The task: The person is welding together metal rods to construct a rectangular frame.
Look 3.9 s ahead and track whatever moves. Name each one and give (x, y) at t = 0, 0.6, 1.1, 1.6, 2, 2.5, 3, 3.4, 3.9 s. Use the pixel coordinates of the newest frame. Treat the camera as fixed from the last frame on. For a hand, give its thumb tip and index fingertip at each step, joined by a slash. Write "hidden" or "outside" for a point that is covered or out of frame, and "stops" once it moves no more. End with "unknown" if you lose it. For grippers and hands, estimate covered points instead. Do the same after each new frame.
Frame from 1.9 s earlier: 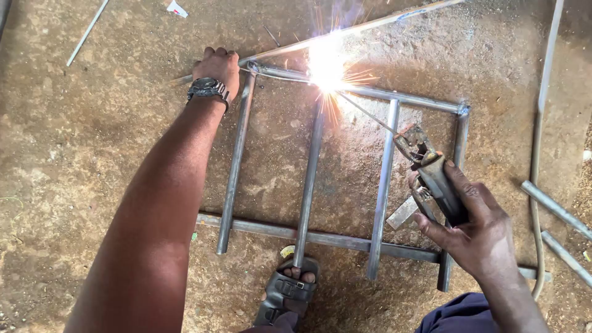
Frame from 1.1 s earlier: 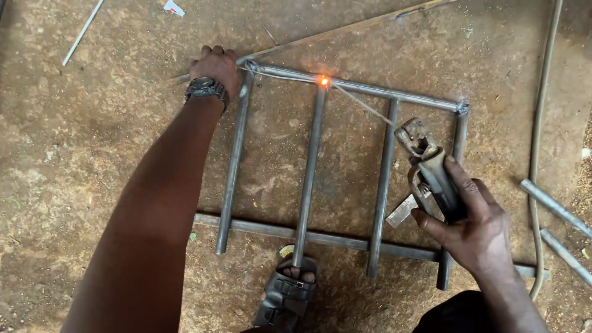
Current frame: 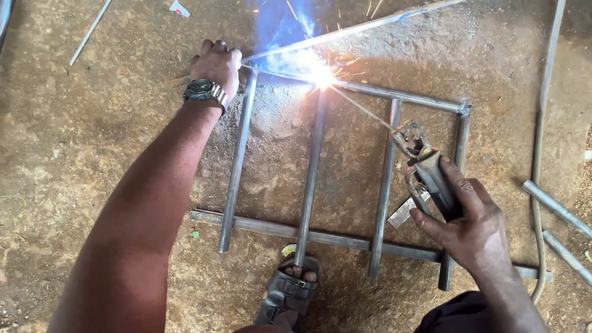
welding electrode holder with electrode: (431, 177) (430, 175) (429, 174) (434, 170) (426, 171) (425, 169) (426, 172) (427, 170) (414, 172)
thin bent filler rod: (273, 74) (276, 74) (278, 70) (279, 72) (278, 71) (278, 72) (275, 75) (273, 86) (264, 105)
left hand: (234, 70)/(234, 62) (236, 65)/(234, 59) (238, 63)/(242, 52) (236, 67)/(238, 57) (249, 73)/(238, 55) (235, 69)/(238, 57) (240, 69)/(239, 60) (230, 88)/(232, 79) (224, 117)/(221, 117)
right hand: (414, 214)/(445, 160) (414, 214)/(445, 160) (413, 215)/(442, 160) (416, 209)/(449, 156) (410, 213)/(440, 156) (411, 212)/(439, 157) (412, 211)/(438, 157) (411, 206)/(441, 155) (402, 213)/(426, 159)

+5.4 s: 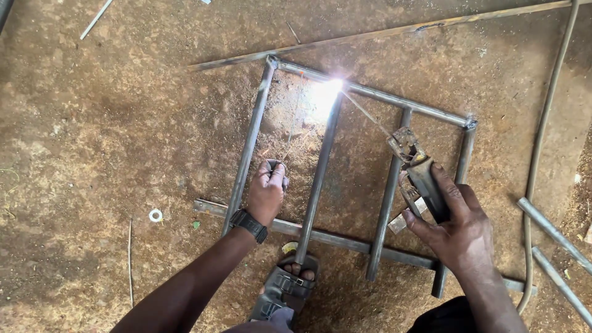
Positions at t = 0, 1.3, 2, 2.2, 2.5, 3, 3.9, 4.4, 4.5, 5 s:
right hand: (405, 216)/(434, 167) (414, 212)/(447, 163) (408, 213)/(441, 163) (406, 213)/(438, 164) (406, 213)/(438, 161) (406, 210)/(440, 161) (407, 216)/(433, 164) stops

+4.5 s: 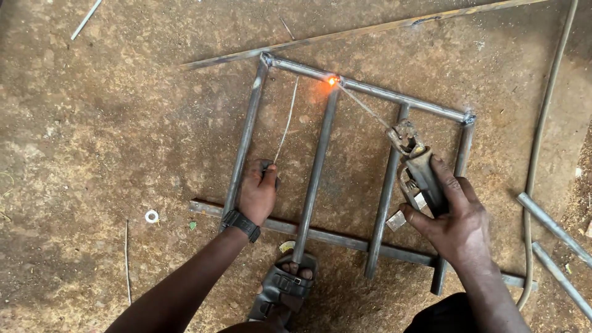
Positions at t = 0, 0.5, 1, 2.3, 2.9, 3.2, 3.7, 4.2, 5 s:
welding electrode holder with electrode: (421, 170) (418, 169) (420, 168) (509, 182) (551, 225) (552, 225) (533, 219) (528, 214) (526, 213)
thin bent filler rod: (289, 121) (289, 122) (288, 121) hidden hidden (407, 81) (398, 81) (409, 82) (413, 86)
left hand: (272, 166)/(274, 170) (273, 167)/(275, 170) (272, 167)/(274, 170) (223, 86)/(242, 105) (333, 90)/(335, 80) (372, 73)/(376, 68) (357, 75)/(363, 68) (368, 72)/(374, 70) (370, 78)/(377, 74)
right hand: (402, 211)/(435, 158) (401, 209)/(433, 158) (401, 208)/(433, 157) (471, 213)/(535, 173) (509, 250)/(578, 222) (511, 251)/(575, 225) (502, 248)/(557, 218) (496, 244)/(549, 212) (493, 245)/(548, 212)

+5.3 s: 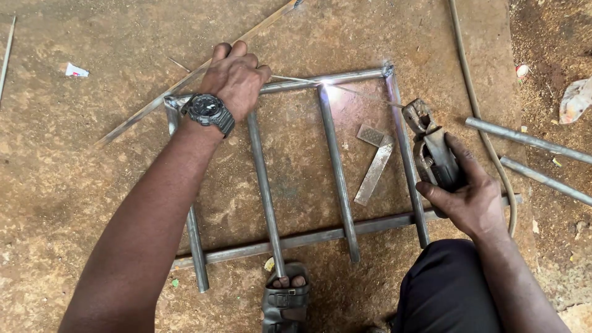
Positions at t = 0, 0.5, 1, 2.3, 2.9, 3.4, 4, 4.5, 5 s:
thin bent filler rod: (293, 79) (292, 80) (293, 79) (296, 80) (292, 79) (293, 81) (293, 85) (295, 89) (297, 93)
left hand: (251, 88)/(260, 79) (252, 86)/(262, 78) (253, 88)/(259, 82) (255, 90)/(262, 81) (253, 89)/(261, 81) (259, 86)/(262, 77) (263, 94)/(264, 88) (263, 94)/(271, 88) (269, 114)/(268, 101)

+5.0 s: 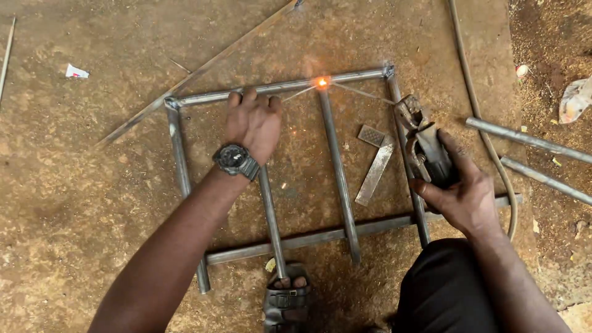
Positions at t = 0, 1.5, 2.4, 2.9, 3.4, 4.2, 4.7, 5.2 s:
welding electrode holder with electrode: (426, 143) (421, 143) (421, 142) (417, 145) (418, 140) (416, 145) (439, 158) (419, 138)
thin bent filler rod: (298, 93) (295, 107) (295, 102) (296, 102) (297, 101) stops
left hand: (270, 115)/(269, 101) (268, 130)/(267, 126) (269, 128)/(268, 126) (268, 127)/(266, 119) (269, 128)/(267, 124) (270, 126)/(270, 125) stops
right hand: (415, 187)/(445, 133) (410, 186)/(440, 131) (407, 188)/(437, 134) (407, 186)/(434, 133) (405, 187)/(436, 132) (407, 186)/(432, 135) (440, 153)/(433, 143) (411, 177)/(434, 123)

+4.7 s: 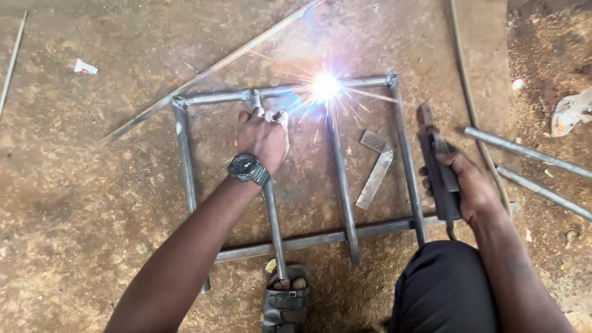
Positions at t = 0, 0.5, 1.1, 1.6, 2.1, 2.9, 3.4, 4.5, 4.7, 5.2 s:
welding electrode holder with electrode: (439, 163) (421, 143) (388, 157) (415, 150) (405, 154) (404, 156) (405, 150) (405, 149) (403, 151) (399, 151)
thin bent filler rod: (302, 103) (306, 103) (304, 104) (305, 106) (304, 106) (304, 110) (304, 113) (307, 117) stops
left hand: (276, 129)/(276, 121) (276, 125)/(277, 123) (277, 127)/(275, 125) (276, 126)/(275, 126) (277, 127)/(278, 120) (277, 134)/(274, 141) (284, 137)/(281, 137) (283, 136)/(286, 137) (283, 136)/(286, 145) (282, 141)/(286, 141)
right hand: (441, 159)/(434, 149) (412, 180)/(437, 128) (393, 189)/(400, 138) (407, 187)/(435, 138) (398, 197)/(421, 140) (397, 197)/(420, 142) (396, 194)/(421, 137) (398, 188)/(422, 136) (395, 192)/(417, 138) (395, 193)/(415, 138)

